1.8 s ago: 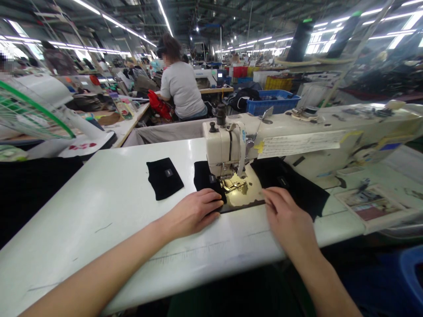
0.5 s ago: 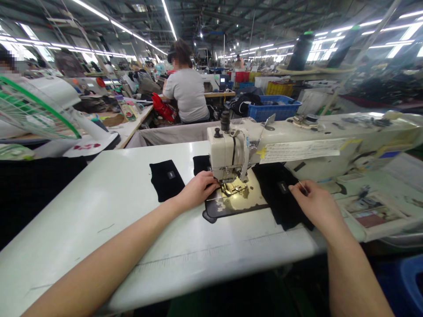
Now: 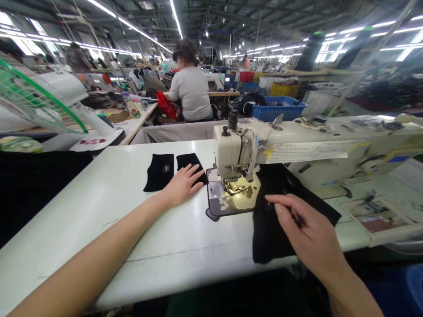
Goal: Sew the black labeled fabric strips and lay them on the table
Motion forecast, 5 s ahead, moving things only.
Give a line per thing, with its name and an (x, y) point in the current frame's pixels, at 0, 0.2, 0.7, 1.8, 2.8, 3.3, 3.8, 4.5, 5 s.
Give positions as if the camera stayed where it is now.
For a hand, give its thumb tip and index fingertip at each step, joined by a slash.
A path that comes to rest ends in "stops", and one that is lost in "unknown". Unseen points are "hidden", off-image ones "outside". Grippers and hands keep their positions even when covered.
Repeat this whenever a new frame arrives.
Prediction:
black labeled fabric strip: (191, 167) (174, 167) (175, 171) stops
black labeled fabric strip: (271, 214) (247, 229) (219, 238) (220, 230) (222, 228) (220, 217) (218, 204) (215, 187) (212, 179)
small metal thread snips: (297, 217) (272, 240) (256, 262) (256, 288) (254, 292) (253, 279) (247, 254) (285, 204) (298, 190)
left hand: (201, 183)/(204, 171) (188, 181)/(188, 174) (221, 194)/(221, 195) (223, 193)/(223, 195) (224, 216)/(229, 213) (229, 267)/(239, 256) (229, 251)/(237, 238) (225, 224)/(233, 214) (224, 208)/(230, 202)
right hand: (278, 207)/(266, 202) (247, 233)/(244, 232) (236, 256)/(232, 248) (254, 266)/(237, 255) (261, 274)/(239, 254) (263, 273)/(237, 251) (255, 249)/(234, 235) (280, 199)/(278, 193) (290, 191)/(292, 198)

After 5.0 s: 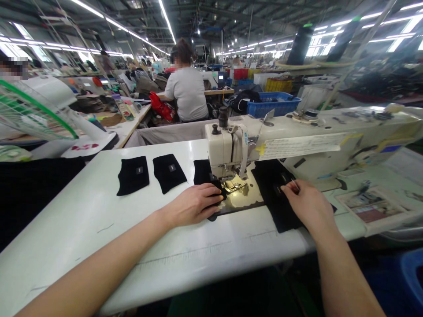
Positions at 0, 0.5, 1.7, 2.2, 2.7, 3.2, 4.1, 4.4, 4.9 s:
black labeled fabric strip: (206, 180) (202, 171) (184, 166) (165, 168) stops
black labeled fabric strip: (278, 194) (286, 193) (275, 221) (230, 251) (219, 240) (218, 234) (218, 228) (218, 227) (217, 217)
small metal thread snips: (293, 186) (310, 192) (306, 225) (261, 259) (256, 279) (258, 287) (249, 277) (249, 280) (252, 289)
left hand: (219, 208)/(226, 201) (217, 197)/(223, 191) (189, 177)/(189, 164) (233, 219)/(231, 221) (219, 194)/(218, 198) (220, 195)/(222, 196) (219, 192)/(223, 191) (217, 193)/(222, 190) (228, 270)/(238, 262)
right hand: (285, 187)/(288, 194) (296, 184)/(301, 189) (283, 215)/(280, 200) (242, 252)/(237, 228) (238, 265)/(238, 255) (249, 273)/(233, 261) (244, 261)/(233, 259) (244, 262)/(233, 259) (252, 270)/(235, 260)

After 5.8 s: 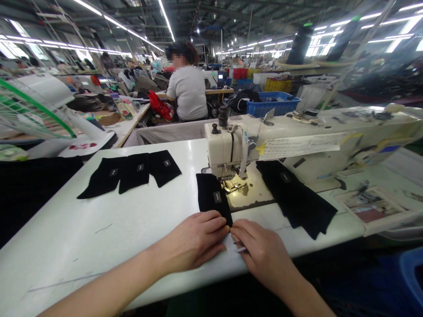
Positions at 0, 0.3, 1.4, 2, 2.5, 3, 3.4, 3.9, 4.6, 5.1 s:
black labeled fabric strip: (213, 199) (211, 193) (203, 173) (202, 168) (200, 164) (172, 168) stops
black labeled fabric strip: (287, 189) (287, 189) (284, 188) (284, 189) (277, 194) (243, 236) (218, 237) (214, 239) (215, 231) (215, 229)
small metal thread snips: (241, 248) (238, 237) (304, 193) (308, 193) (309, 208) (288, 258) (261, 266) (248, 285) (247, 285) (246, 280)
left hand: (226, 245)/(230, 235) (225, 234)/(229, 226) (218, 201)/(223, 196) (217, 195)/(222, 191) (212, 181)/(215, 178) (197, 183)/(197, 192) (217, 195)/(214, 193) (220, 192)/(218, 196) (219, 194)/(220, 195) (218, 192)/(222, 193)
right hand: (246, 243)/(231, 238) (242, 231)/(229, 226) (295, 190)/(302, 187) (295, 191)/(302, 198) (288, 198)/(292, 196) (264, 248)/(267, 257) (242, 255)/(237, 244) (237, 275)/(230, 262) (245, 266)/(233, 254) (243, 263)/(232, 254)

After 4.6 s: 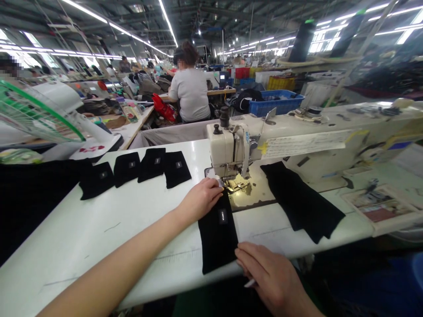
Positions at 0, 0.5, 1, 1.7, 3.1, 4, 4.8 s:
black labeled fabric strip: (218, 230) (219, 228) (219, 227) (218, 214) (211, 183) (204, 169) (198, 164)
black labeled fabric strip: (299, 200) (299, 200) (299, 200) (299, 200) (299, 200) (290, 196) (287, 201)
small metal thread snips: (251, 283) (250, 278) (249, 275) (253, 285) (236, 218) (305, 197) (319, 202)
left hand: (222, 193)/(224, 195) (221, 191)/(225, 192) (220, 192)/(225, 191) (230, 262)/(240, 251) (222, 217)/(228, 209) (219, 193)/(225, 188) (205, 177)/(208, 168)
right hand: (249, 264)/(236, 252) (247, 261)/(235, 253) (251, 259)/(237, 253) (248, 266)/(237, 252) (237, 214)/(230, 209) (298, 194)/(302, 189) (297, 192)/(303, 192)

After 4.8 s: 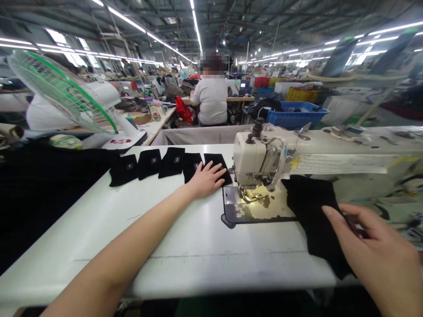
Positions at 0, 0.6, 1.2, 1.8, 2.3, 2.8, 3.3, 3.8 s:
black labeled fabric strip: (217, 167) (202, 166) stops
black labeled fabric strip: (319, 220) (247, 259) (240, 235) (250, 259) (240, 254) (239, 243) (237, 236) (238, 237)
small metal thread snips: (355, 227) (303, 293) (290, 276) (283, 270) (286, 298) (284, 305) (275, 302) (274, 300)
left hand: (223, 182)/(226, 173) (238, 206)/(246, 218) (243, 197)/(238, 203) (254, 224)/(251, 223) (241, 200)/(237, 204) (240, 202)/(240, 205) (240, 200)/(242, 201) (240, 200)/(243, 200)
right hand: (329, 213)/(333, 213) (274, 274)/(265, 252) (269, 262)/(265, 265) (261, 262)/(260, 244) (264, 278)/(257, 263) (273, 291)/(254, 276) (276, 284)/(254, 267) (277, 284)/(257, 272)

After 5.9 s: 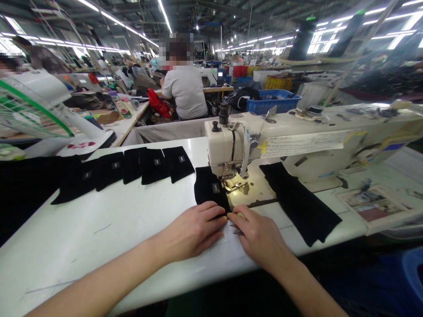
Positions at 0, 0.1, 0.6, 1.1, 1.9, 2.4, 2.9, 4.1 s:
black labeled fabric strip: (211, 191) (210, 188) (206, 178) (202, 167) (203, 167) (202, 173) (202, 199) (205, 206)
small metal thread snips: (237, 232) (236, 227) (233, 213) (238, 213) (242, 219) (283, 214) (236, 242) (233, 257)
left hand: (222, 232)/(229, 226) (221, 228)/(229, 222) (219, 209)/(225, 205) (217, 195)/(223, 192) (216, 195)/(223, 190) (212, 199)/(220, 192) (206, 248)/(218, 237) (201, 178)/(204, 177)
right hand: (241, 228)/(228, 218) (239, 223)/(227, 215) (235, 209)/(226, 202) (243, 210)/(233, 204) (249, 218)/(237, 210) (277, 206)/(270, 199) (241, 240)/(226, 225) (234, 251)/(223, 241)

